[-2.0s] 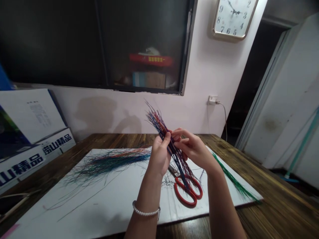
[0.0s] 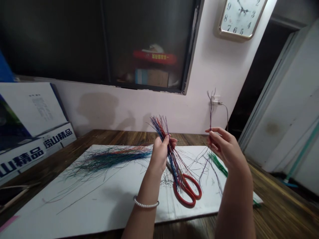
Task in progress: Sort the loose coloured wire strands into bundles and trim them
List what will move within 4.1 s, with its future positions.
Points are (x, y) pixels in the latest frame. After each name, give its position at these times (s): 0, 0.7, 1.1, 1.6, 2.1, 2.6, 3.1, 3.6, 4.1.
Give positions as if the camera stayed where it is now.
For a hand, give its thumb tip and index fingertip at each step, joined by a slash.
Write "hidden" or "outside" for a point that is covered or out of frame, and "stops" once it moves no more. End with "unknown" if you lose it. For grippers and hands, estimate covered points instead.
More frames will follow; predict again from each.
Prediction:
small bunch of purple wire strands: (210, 133) (215, 171) (215, 171) hidden hidden hidden hidden hidden hidden
thin wisp of purple wire: hidden hidden hidden (187, 145) (210, 165) hidden hidden hidden hidden
right hand: (208, 132)/(206, 133) (212, 148)/(213, 146) (194, 144)/(192, 143) (184, 142)/(185, 146) (205, 142)/(205, 141) (175, 151)/(168, 150) (178, 152)/(172, 151) (181, 146)/(180, 144) (198, 137)/(201, 136)

